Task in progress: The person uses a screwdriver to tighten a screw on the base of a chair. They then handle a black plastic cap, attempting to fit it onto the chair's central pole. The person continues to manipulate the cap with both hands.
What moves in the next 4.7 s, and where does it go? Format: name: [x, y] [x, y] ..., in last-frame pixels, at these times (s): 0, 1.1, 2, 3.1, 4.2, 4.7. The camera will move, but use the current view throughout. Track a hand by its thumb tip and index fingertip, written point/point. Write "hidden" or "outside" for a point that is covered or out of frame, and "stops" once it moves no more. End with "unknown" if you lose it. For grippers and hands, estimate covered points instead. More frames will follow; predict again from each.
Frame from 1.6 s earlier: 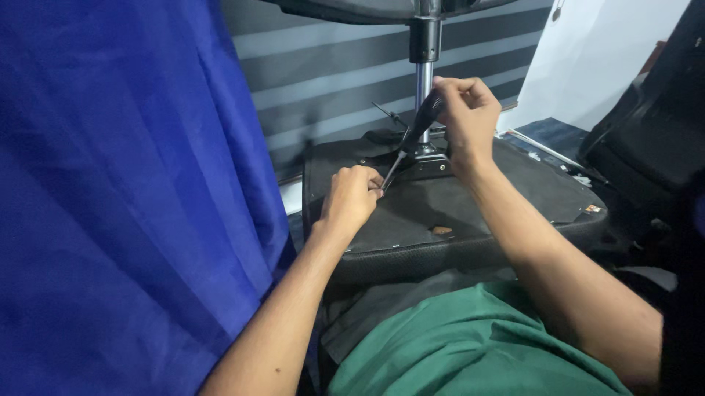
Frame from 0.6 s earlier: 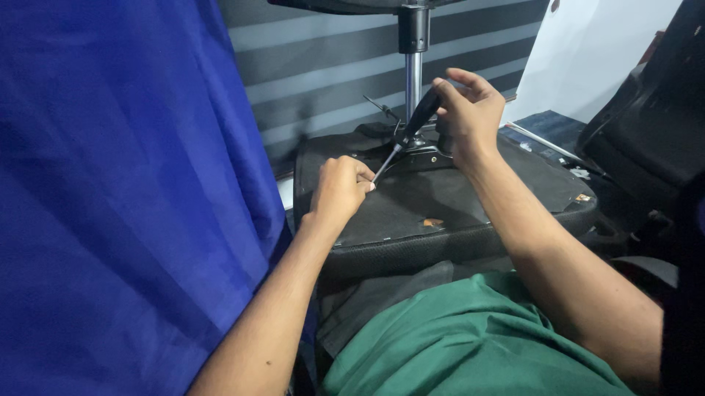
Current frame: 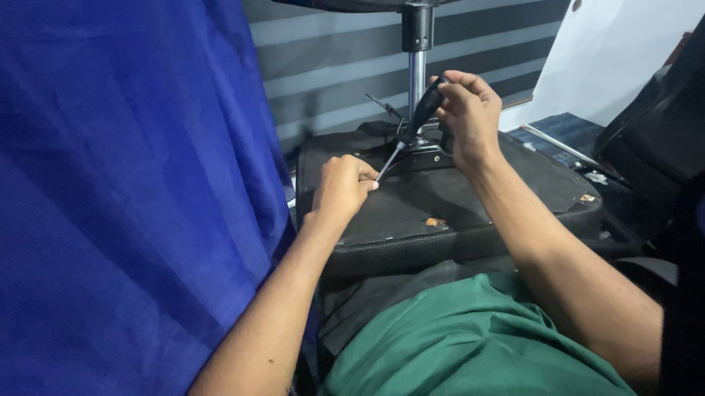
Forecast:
black-handled screwdriver: [413, 125] [403, 128] [401, 125] [399, 128] [391, 127] [400, 125]
right hand: [445, 85]/[448, 76] [421, 82]/[425, 71] [413, 90]/[413, 74] [399, 90]/[413, 85] [401, 87]/[398, 78] [400, 90]/[421, 87]

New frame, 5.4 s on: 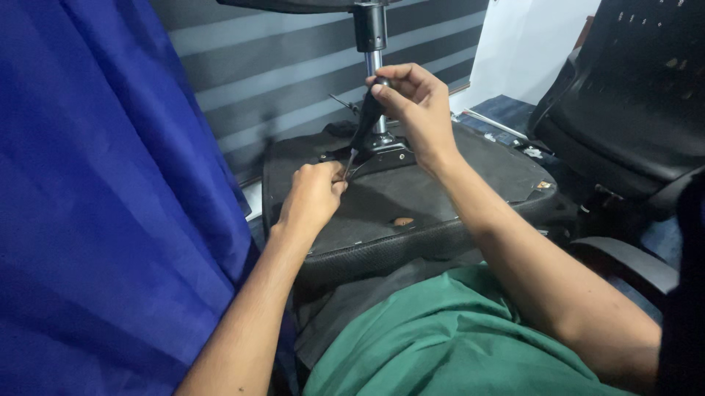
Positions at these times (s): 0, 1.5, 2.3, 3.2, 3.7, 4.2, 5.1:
left hand: [343, 184]/[345, 175] [345, 176]/[345, 169] [340, 178]/[340, 171] [338, 179]/[337, 171] [341, 179]/[341, 172] [344, 181]/[343, 172] [330, 188]/[337, 181]
right hand: [376, 86]/[377, 75] [369, 87]/[369, 76] [355, 91]/[354, 78] [364, 88]/[364, 72] [371, 81]/[365, 71] [373, 85]/[385, 85] [355, 94]/[370, 81]

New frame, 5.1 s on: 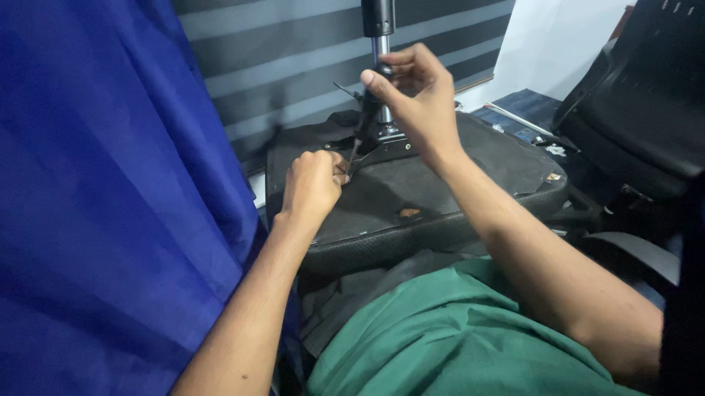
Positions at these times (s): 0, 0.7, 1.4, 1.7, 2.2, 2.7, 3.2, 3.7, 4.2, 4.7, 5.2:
right hand: [367, 80]/[383, 66] [377, 72]/[379, 57] [366, 80]/[377, 66] [363, 78]/[377, 68] [377, 77]/[384, 72] [387, 69]/[394, 52] [379, 73]/[375, 58] [372, 75]/[389, 75] [372, 79]/[376, 67] [375, 72]/[374, 59] [384, 70]/[390, 53]

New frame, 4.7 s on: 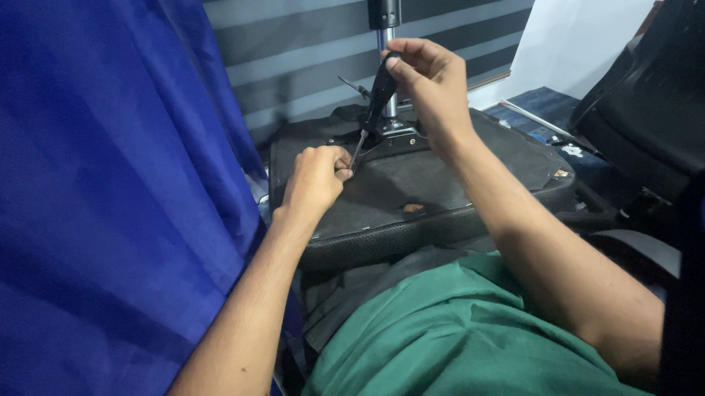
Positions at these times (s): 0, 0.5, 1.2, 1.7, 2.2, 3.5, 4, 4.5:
right hand: [389, 59]/[388, 46] [399, 57]/[404, 40] [383, 62]/[394, 54] [383, 69]/[387, 48] [382, 67]/[392, 39] [389, 60]/[392, 39] [395, 60]/[395, 47] [391, 60]/[395, 54]

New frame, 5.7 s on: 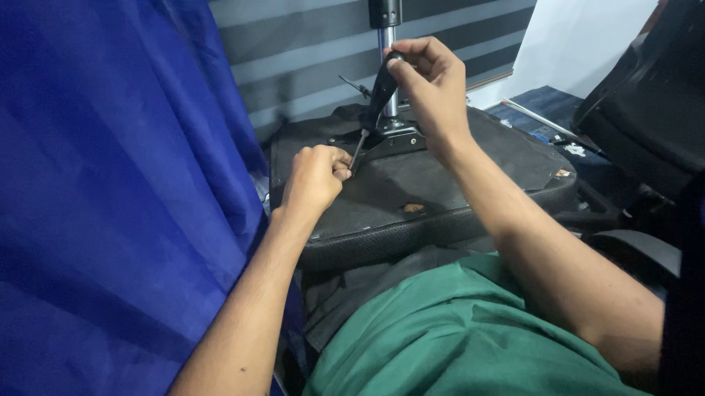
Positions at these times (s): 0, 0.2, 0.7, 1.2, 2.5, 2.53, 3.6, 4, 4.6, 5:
right hand: [389, 61]/[392, 48] [386, 67]/[400, 58] [384, 63]/[390, 47] [385, 61]/[397, 36] [383, 65]/[391, 46] [386, 64]/[391, 47] [391, 63]/[400, 56] [392, 67]/[400, 58] [407, 59]/[404, 52] [408, 59]/[412, 53]

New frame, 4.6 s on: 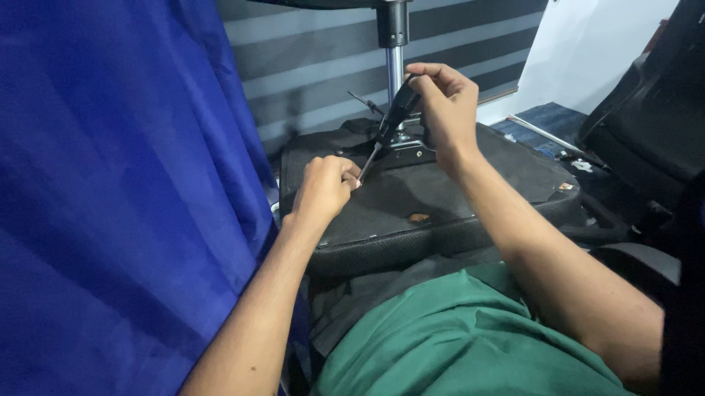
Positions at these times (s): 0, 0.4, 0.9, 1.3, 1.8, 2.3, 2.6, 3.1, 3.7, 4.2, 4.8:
black-handled screwdriver: [388, 128] [388, 125] [393, 130] [397, 129] [396, 127] [395, 128] [398, 131] [396, 129] [391, 127] [388, 124] [475, 177]
left hand: [356, 182]/[359, 175] [356, 181]/[360, 172] [356, 181]/[361, 172] [359, 181]/[362, 169] [358, 182]/[362, 171] [359, 182]/[362, 172] [360, 183]/[362, 172] [358, 183]/[361, 174] [360, 184]/[359, 174] [363, 182]/[362, 173] [413, 170]/[412, 160]
right hand: [410, 75]/[407, 69] [411, 76]/[414, 70] [422, 76]/[425, 72] [416, 78]/[431, 81] [412, 82]/[421, 75] [416, 84]/[422, 75] [425, 83]/[425, 79] [417, 90]/[427, 79] [419, 83]/[415, 73] [405, 94]/[410, 70] [486, 174]/[488, 194]

